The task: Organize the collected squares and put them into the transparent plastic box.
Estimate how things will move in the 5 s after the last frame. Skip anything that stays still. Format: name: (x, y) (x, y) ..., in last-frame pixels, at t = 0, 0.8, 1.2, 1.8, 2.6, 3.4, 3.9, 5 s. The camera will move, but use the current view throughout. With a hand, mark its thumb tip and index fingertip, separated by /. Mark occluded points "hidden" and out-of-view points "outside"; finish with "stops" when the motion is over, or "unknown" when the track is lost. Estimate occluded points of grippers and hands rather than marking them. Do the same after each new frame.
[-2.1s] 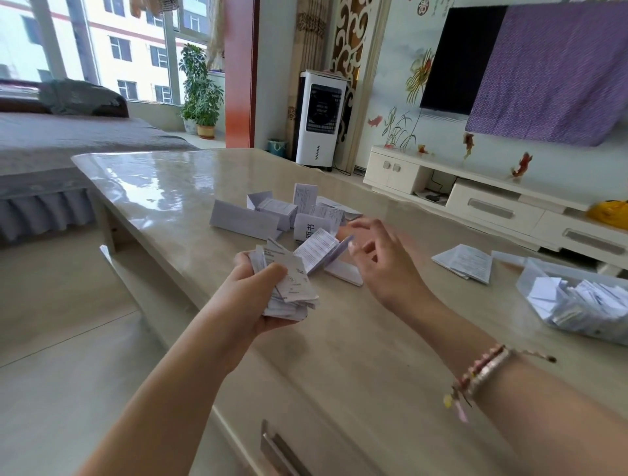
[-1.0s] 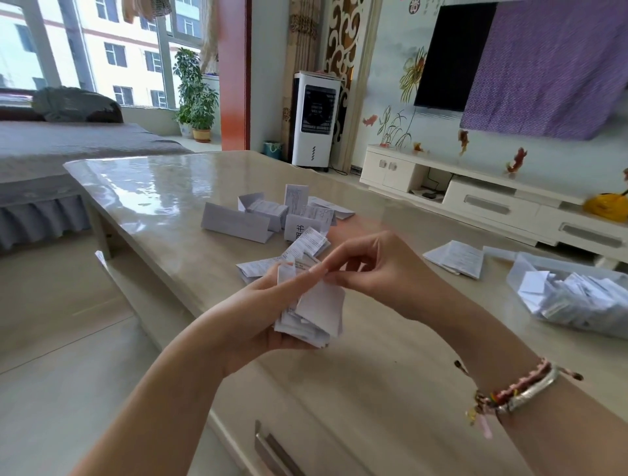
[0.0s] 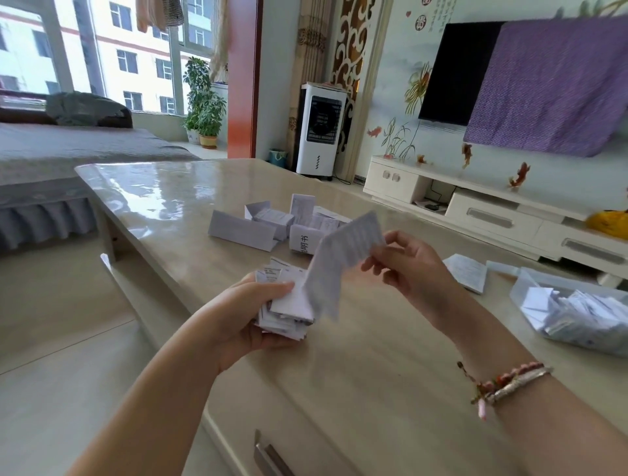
stack of folded paper squares: (283, 304) (260, 288) (258, 287) (306, 290) (320, 271) (292, 277) (261, 287) (246, 275)
folded paper with fine print: (339, 257) (270, 276) (268, 272) hidden hidden hidden hidden hidden
folded paper with bold Chinese title: (306, 240) (306, 240) (305, 242) (342, 248) (363, 249) (296, 265) (264, 278) hidden
folded paper with fine print: (325, 224) (325, 224) (325, 224) (325, 224) (325, 224) (325, 224) (305, 253) (248, 259)
left hand: (300, 287)/(308, 285) (259, 269)/(266, 270) (256, 268)/(260, 266) (307, 264)/(304, 258) (314, 259)/(311, 241) (312, 258)/(298, 244) (263, 268)/(259, 256) (241, 255)/(236, 244)
right hand: (372, 246)/(378, 249) (324, 279)/(297, 257) (312, 252)/(317, 245) (352, 255)/(353, 240) (361, 244)/(356, 247) (306, 268)/(319, 274) (319, 257)/(322, 252) (304, 240)/(308, 224)

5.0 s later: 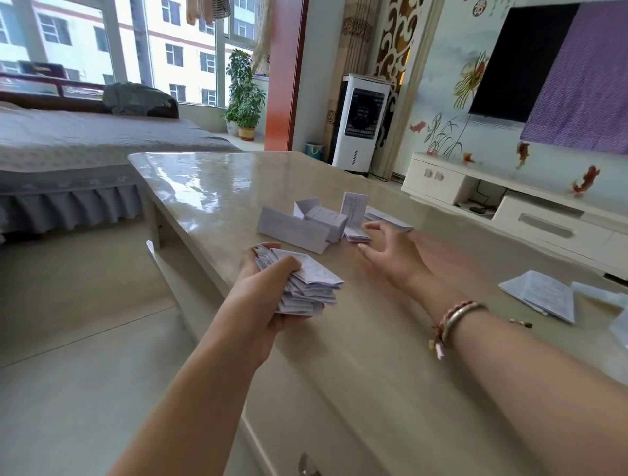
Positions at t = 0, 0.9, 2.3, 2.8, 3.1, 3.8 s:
stack of folded paper squares: (304, 285) (325, 292) (369, 290) (328, 286) (321, 283) (349, 291)
folded paper with fine print: (312, 269) (335, 279) hidden hidden hidden hidden
L-shaped folded printed paper: (353, 211) (375, 224) (387, 273) (339, 270) (334, 271) (361, 278)
boxy folded printed paper: (327, 221) (327, 221) (327, 221) (327, 221) (326, 222) (409, 243)
left hand: (300, 261)/(294, 248) (321, 269)/(312, 248) (371, 253)/(366, 250) (322, 262)/(317, 247) (316, 262)/(310, 245) (346, 269)/(339, 252)
right hand: (358, 245)/(363, 226) (384, 231)/(396, 233) (385, 252)/(380, 249) (348, 243)/(347, 227) (327, 242)/(325, 210) (400, 251)/(406, 223)

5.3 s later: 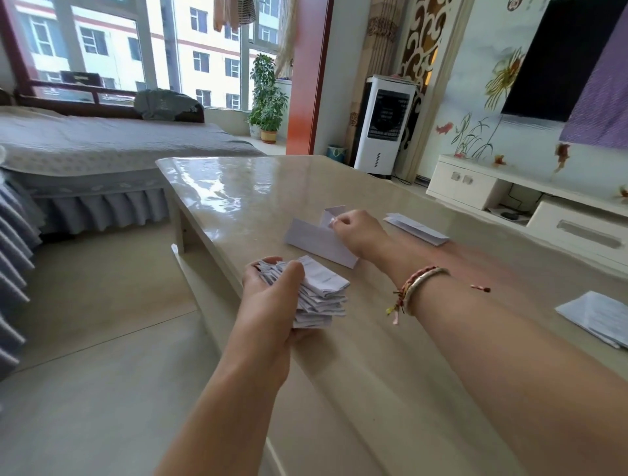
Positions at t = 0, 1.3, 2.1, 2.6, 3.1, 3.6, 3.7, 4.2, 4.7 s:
stack of folded paper squares: (314, 294) (303, 287) (341, 298) (587, 421) (585, 396) outside outside outside outside
small V-folded white paper: (333, 217) (314, 268) (357, 283) outside hidden hidden hidden hidden hidden
long folded white paper strip: (322, 243) (322, 243) (361, 254) (625, 364) outside outside outside hidden hidden
left hand: (303, 267)/(295, 259) (289, 259)/(276, 248) (334, 269)/(325, 241) (614, 401)/outside outside/(571, 336) outside outside outside outside
right hand: (332, 219)/(333, 238) (350, 255)/(339, 235) (383, 254)/(378, 262) (610, 353)/(591, 336) outside outside outside outside outside

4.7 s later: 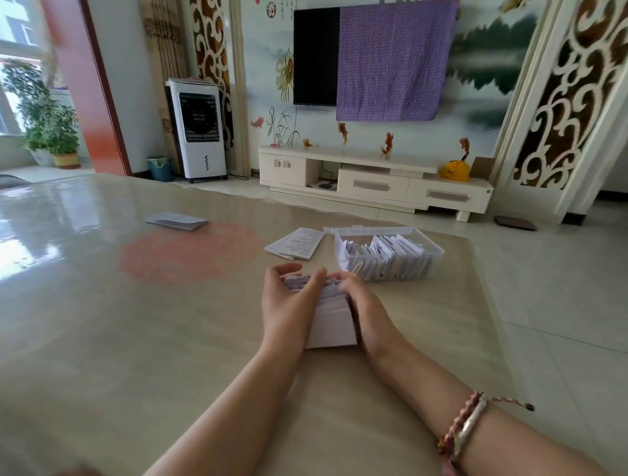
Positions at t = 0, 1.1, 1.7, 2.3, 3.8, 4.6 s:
stack of folded paper squares: (327, 312) (327, 309) (334, 293) (338, 298) (447, 208) (437, 212)
left hand: (326, 266)/(302, 263) (295, 261)/(304, 274) (308, 255)/(315, 265) (323, 265)/(320, 277) (424, 244)/(415, 238) (421, 256)/(417, 253)
right hand: (326, 277)/(320, 280) (341, 256)/(333, 265) (330, 311)/(334, 285) (327, 311)/(332, 286) (451, 209)/(457, 214) (441, 211)/(447, 215)

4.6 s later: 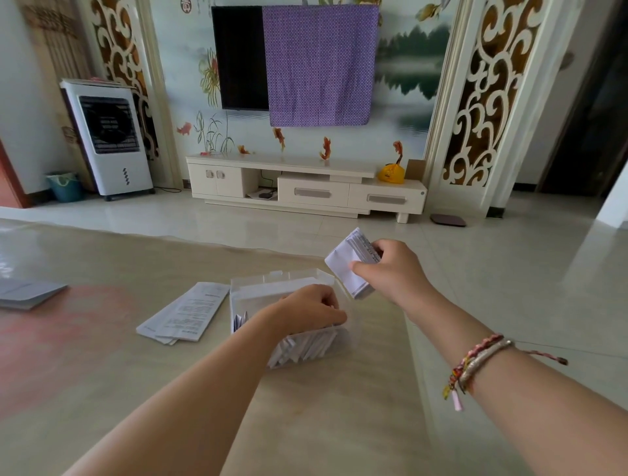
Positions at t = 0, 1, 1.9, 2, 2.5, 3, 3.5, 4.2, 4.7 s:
stack of folded paper squares: (353, 263) (326, 312) stops
bunch of long white leaflets: (186, 313) (186, 313) (186, 313) (186, 313) (186, 313) (186, 313) (186, 313) (186, 313) (173, 307)
left hand: (340, 318)/(335, 316) (322, 299)/(296, 329) (346, 300)/(326, 292) (346, 301)/(325, 285) (317, 274)/(314, 284) (318, 291)/(306, 307) (288, 283)/(303, 276) (107, 376)/(153, 352) (3, 411)/(35, 380)
right hand: (357, 263)/(365, 266) (309, 321)/(335, 315) (350, 296)/(335, 288) (349, 290)/(334, 281) (349, 293)/(331, 278) (351, 295)/(326, 282) (344, 279)/(333, 285) (243, 312)/(239, 304) (145, 315)/(207, 284)

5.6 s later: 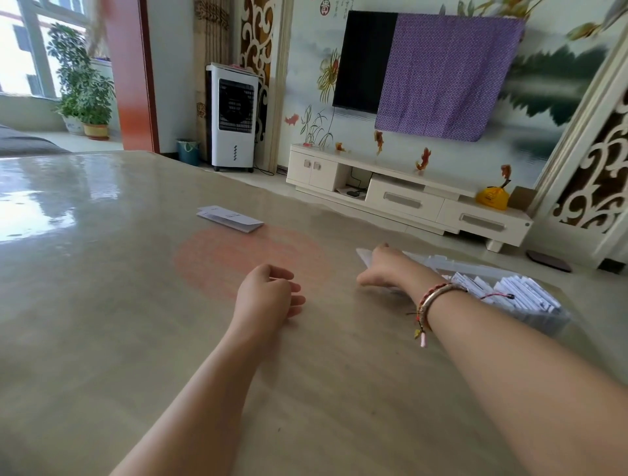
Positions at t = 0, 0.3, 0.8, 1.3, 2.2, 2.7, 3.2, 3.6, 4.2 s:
bunch of long white leaflets: (371, 259) (378, 252) (340, 301) (203, 251) (149, 245) (247, 283) (329, 292) (437, 345) (508, 248)
folded white instruction leaflet: (230, 219) (230, 219) (230, 219) (230, 219) (226, 223) (318, 209) (330, 290) (434, 339) (506, 246)
left hand: (280, 287)/(290, 276) (278, 275)/(290, 263) (317, 259)/(320, 256) (186, 220)/(178, 232) (129, 212)/(106, 225) (230, 247)/(215, 249) (327, 250)/(303, 252) (422, 298)/(396, 315) (487, 208)/(481, 222)
right hand: (366, 276)/(385, 249) (388, 255)/(386, 253) (359, 305)/(347, 305) (217, 248)/(214, 239) (247, 211)/(250, 220) (376, 187)/(365, 191) (372, 308)/(356, 302) (495, 346)/(490, 338) (553, 244)/(543, 234)

